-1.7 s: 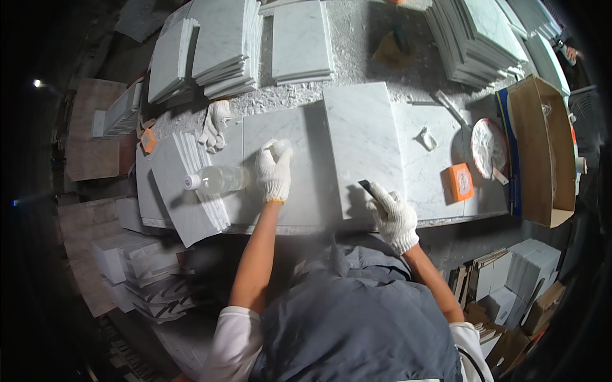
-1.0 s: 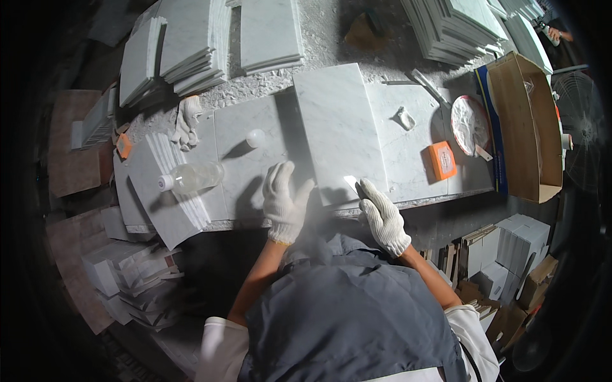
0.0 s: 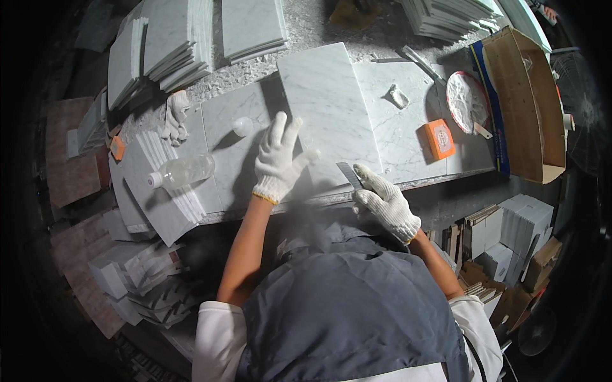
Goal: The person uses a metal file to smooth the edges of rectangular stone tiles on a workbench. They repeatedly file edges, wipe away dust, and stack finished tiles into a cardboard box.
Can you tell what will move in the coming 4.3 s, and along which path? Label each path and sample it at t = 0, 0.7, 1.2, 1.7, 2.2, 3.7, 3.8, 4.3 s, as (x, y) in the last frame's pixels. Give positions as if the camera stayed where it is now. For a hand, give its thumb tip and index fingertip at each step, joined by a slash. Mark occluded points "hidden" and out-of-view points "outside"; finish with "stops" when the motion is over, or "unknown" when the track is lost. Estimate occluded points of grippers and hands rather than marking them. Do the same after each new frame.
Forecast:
flat metal file: (351, 177) (394, 168) (353, 142) (312, 130) (303, 130) (379, 149) (386, 156) (309, 130)
left hand: (315, 154)/(298, 121) (322, 175)/(301, 140) (312, 178)/(291, 153) (316, 196)/(315, 178) (315, 191)/(317, 178) (338, 185)/(331, 165) (307, 172)/(296, 159) (322, 192)/(317, 180)
right hand: (358, 194)/(356, 168) (387, 174)/(379, 172) (365, 163)/(360, 137) (332, 146)/(315, 129) (318, 158)/(311, 136) (387, 166)/(382, 160) (389, 167)/(386, 163) (330, 144)/(313, 133)

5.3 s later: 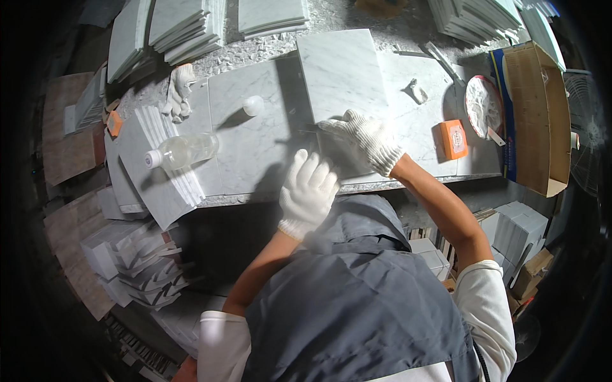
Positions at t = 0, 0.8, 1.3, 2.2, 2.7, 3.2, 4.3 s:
flat metal file: (319, 129) (323, 117) (325, 112) (416, 148) (480, 117) (481, 127) (481, 127)
small folded white sanding cloth: (417, 92) (417, 92) (417, 92) (417, 92) (417, 92) (417, 92) (327, 134)
left hand: (328, 183)/(328, 177) (328, 181)/(327, 175) (322, 182)/(321, 170) (332, 180)/(330, 171) (336, 167)/(335, 138) (334, 165)/(334, 150) (321, 189)/(326, 171)
right hand: (344, 131)/(322, 121) (337, 144)/(338, 127) (336, 150)/(330, 126) (429, 166)/(426, 149) (485, 129)/(485, 123) (424, 102)/(431, 93) (338, 146)/(333, 136)

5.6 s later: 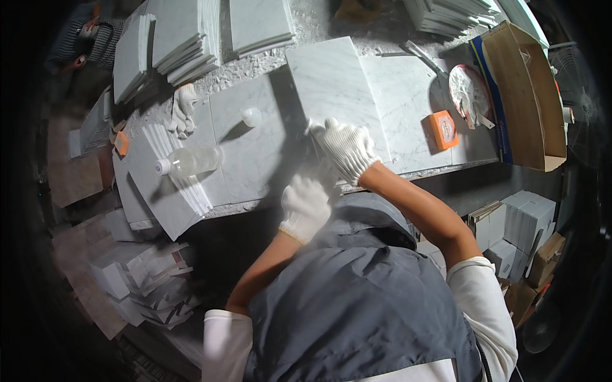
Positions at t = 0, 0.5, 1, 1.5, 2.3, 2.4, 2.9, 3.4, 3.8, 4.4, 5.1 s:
white marble tile: (335, 103) (335, 103) (335, 103) (336, 107) (337, 83) (331, 46) outside (312, 4) (314, 6) outside (179, 17)
small folded white sanding cloth: (314, 129) (318, 137) (391, 112) stops
left hand: (330, 192)/(320, 176) (334, 191)/(321, 180) (317, 175)/(313, 169) (328, 161)/(307, 156) (305, 124)/(304, 127) (299, 107)/(294, 107) (346, 123)/(335, 102) (345, 124)/(336, 104) (344, 121)/(336, 103) (345, 116)/(336, 100) (356, 115)/(348, 98)
right hand: (325, 147)/(322, 134) (321, 148)/(324, 141) (395, 106)/(397, 92) (374, 145)/(382, 127) (364, 93)/(363, 98) (359, 55)/(360, 59) outside/(337, 3) (332, 1)/(332, 9) (336, 3)/(338, 11) outside outside/(196, 6)

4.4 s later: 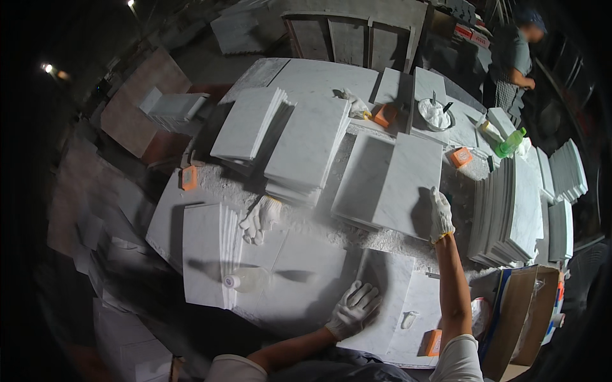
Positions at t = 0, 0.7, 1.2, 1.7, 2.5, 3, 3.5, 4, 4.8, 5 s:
white marble tile: (409, 185) (311, 140) stops
left hand: (377, 310)/(378, 297) (384, 311)/(387, 296) (383, 308)/(386, 294) (384, 340)/(398, 323) (340, 335)/(350, 317) (369, 332)/(388, 320) (367, 373)/(380, 355) (342, 338)/(346, 324) (286, 169)/(276, 165) (288, 171)/(283, 169)
right hand: (432, 187)/(424, 190) (338, 128)/(328, 135) (353, 152)/(354, 149) (415, 343)/(415, 335) (406, 364)/(406, 356) (390, 354)/(399, 345) (397, 357)/(405, 348) (380, 335)/(375, 334) (339, 210)/(343, 198) (335, 181)/(344, 173)

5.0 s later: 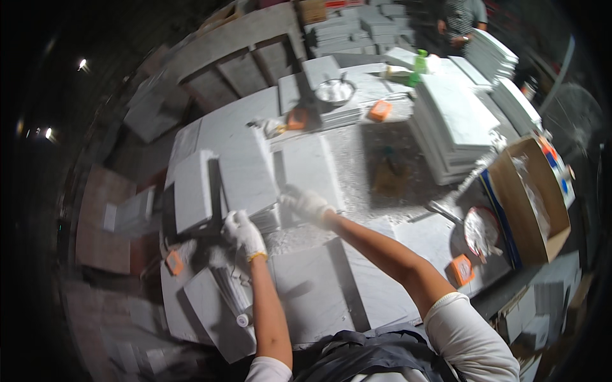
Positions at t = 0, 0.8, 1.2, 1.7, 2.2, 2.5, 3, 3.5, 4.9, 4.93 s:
white marble tile: (245, 174) (259, 170) (471, 157) (526, 106) (487, 98) (478, 97) (479, 101) (479, 101) hidden hidden
left hand: (241, 211)/(237, 212) (344, 283)/(337, 271) (380, 302)/(376, 293) (386, 296)/(378, 282) (380, 291)/(375, 280) (382, 289)/(376, 279) (390, 293)/(382, 283) (379, 233)/(365, 212) (350, 334)/(348, 326) (351, 334)/(349, 325)
right hand: (280, 197)/(286, 186) (284, 166)/(288, 174) (512, 174)/(501, 178) (533, 112)/(530, 118) (492, 102)/(491, 109) (486, 105)/(485, 112) (496, 94)/(494, 91) (520, 128)/(509, 125) (416, 294)/(418, 281) (424, 281)/(427, 270)

